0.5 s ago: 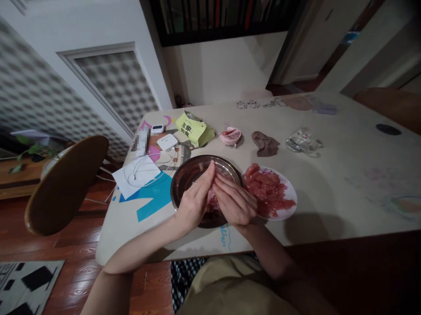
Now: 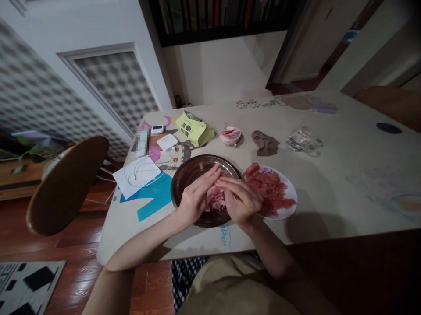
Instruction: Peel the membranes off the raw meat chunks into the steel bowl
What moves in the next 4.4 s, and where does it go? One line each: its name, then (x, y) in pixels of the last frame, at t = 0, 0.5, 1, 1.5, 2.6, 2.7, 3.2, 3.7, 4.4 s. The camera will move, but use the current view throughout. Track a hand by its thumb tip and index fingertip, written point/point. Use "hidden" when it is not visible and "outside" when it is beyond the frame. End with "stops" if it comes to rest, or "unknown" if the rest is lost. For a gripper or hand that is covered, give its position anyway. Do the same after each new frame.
pink flesh chunk with white membrane: (214, 187) (216, 188) (215, 187) (209, 186) (208, 187) (208, 187) (209, 188) (202, 188) (194, 184)
left hand: (210, 188)/(222, 171) (215, 186)/(219, 168) (219, 189)/(217, 166) (208, 187)/(213, 168) (206, 196)/(205, 175) (205, 196)/(207, 176) (206, 194)/(210, 179) (203, 188)/(203, 178) (200, 186)/(191, 168)
right hand: (226, 182)/(217, 181) (220, 184)/(213, 181) (224, 177)/(216, 177) (216, 189)/(208, 179) (214, 197)/(206, 188) (214, 197)/(206, 188) (214, 195)/(206, 186) (212, 188)/(207, 187) (210, 196)/(199, 193)

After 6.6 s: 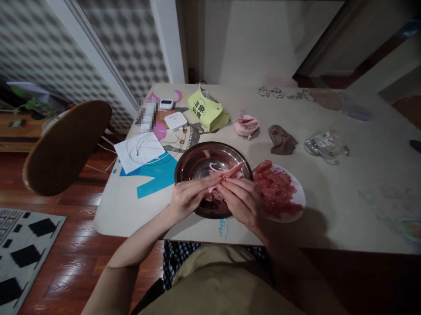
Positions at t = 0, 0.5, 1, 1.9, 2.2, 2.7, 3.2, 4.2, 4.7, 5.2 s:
pink flesh chunk with white membrane: (224, 178) (224, 179) (225, 182) (224, 180) (224, 181) (222, 187) (212, 172) (214, 170) (205, 168) (207, 170)
left hand: (209, 190)/(222, 181) (206, 191)/(218, 182) (215, 198)/(222, 186) (215, 204)/(220, 202) (212, 205)/(217, 202) (224, 202)/(226, 184) (207, 196)/(217, 188) (212, 186)/(215, 178) (206, 182)/(194, 160) (204, 180)/(206, 166)
right hand: (226, 196)/(218, 187) (221, 195)/(215, 192) (228, 196)/(221, 193) (227, 206)/(215, 207) (226, 209)/(217, 213) (234, 192)/(225, 188) (217, 192)/(223, 182) (233, 174)/(231, 178) (217, 180)/(215, 173) (216, 184)/(209, 175)

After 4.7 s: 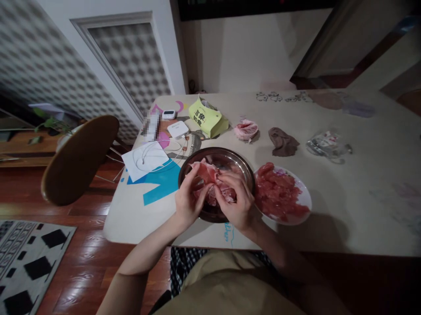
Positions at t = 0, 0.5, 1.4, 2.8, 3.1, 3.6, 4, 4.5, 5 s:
pink flesh chunk with white membrane: (207, 173) (209, 175) (206, 179) (213, 194) (211, 191) (213, 200) (215, 202) (220, 199) (216, 202)
left hand: (208, 186)/(196, 166) (206, 185)/(207, 170) (211, 184)/(203, 180) (210, 193)/(220, 190) (217, 200)/(217, 183) (213, 202)/(221, 193) (215, 206)/(225, 199) (212, 208)/(225, 202) (209, 206)/(221, 194)
right hand: (219, 184)/(216, 178) (218, 188)/(210, 179) (218, 187)/(214, 177) (231, 205)/(220, 199) (220, 201)/(211, 205) (231, 210)/(220, 198) (234, 214)/(219, 203) (233, 215)/(219, 205) (230, 207)/(218, 201)

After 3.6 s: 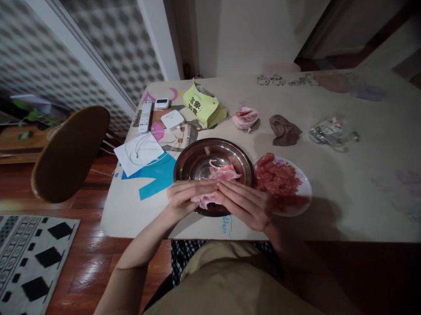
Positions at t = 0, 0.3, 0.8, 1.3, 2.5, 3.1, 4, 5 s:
pink flesh chunk with white membrane: (209, 195) (212, 197) (216, 194) (213, 197) (212, 189) (210, 181) (213, 187) (211, 191)
left hand: (210, 197)/(217, 188) (211, 201)/(221, 194) (209, 203)/(221, 197) (205, 200)/(217, 189) (206, 190)/(218, 179) (214, 184)/(211, 173) (211, 188)/(214, 183) (204, 191)/(211, 183)
right hand: (229, 205)/(216, 193) (231, 209)/(215, 198) (230, 210)/(215, 200) (227, 202)/(214, 196) (226, 202)/(213, 193) (220, 184)/(211, 174) (228, 183)/(214, 181) (213, 195)/(206, 188)

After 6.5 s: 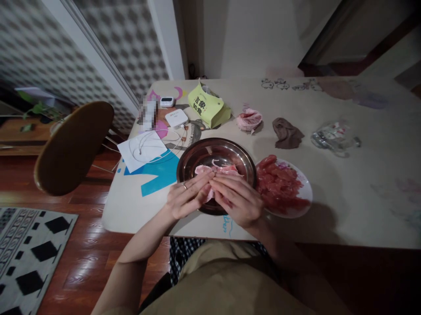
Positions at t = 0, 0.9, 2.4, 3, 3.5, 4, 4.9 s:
left hand: (206, 193)/(219, 190) (206, 181)/(209, 177) (203, 177)/(208, 178) (206, 193)/(218, 184) (210, 199)/(222, 194) unknown
right hand: (217, 188)/(208, 182) (220, 181)/(213, 173) (220, 181)/(213, 169) (220, 188)/(213, 179) (221, 185)/(215, 182) (230, 175)/(228, 165) (225, 179)/(215, 173)

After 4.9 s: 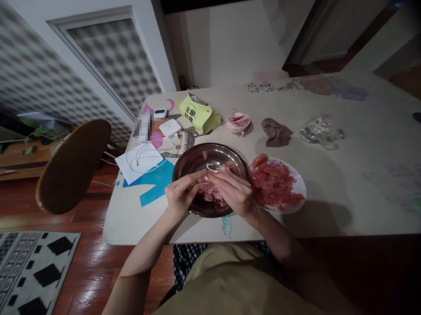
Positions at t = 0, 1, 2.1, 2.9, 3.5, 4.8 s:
left hand: (203, 182)/(207, 174) (201, 187)/(211, 186) (196, 188)/(206, 185) (201, 186)/(202, 185) (203, 184)/(200, 176) (199, 194)/(206, 192)
right hand: (218, 182)/(206, 176) (214, 188)/(207, 183) (212, 184)/(205, 182) (219, 181)/(211, 178) (215, 182)/(205, 171) (230, 168)/(219, 165)

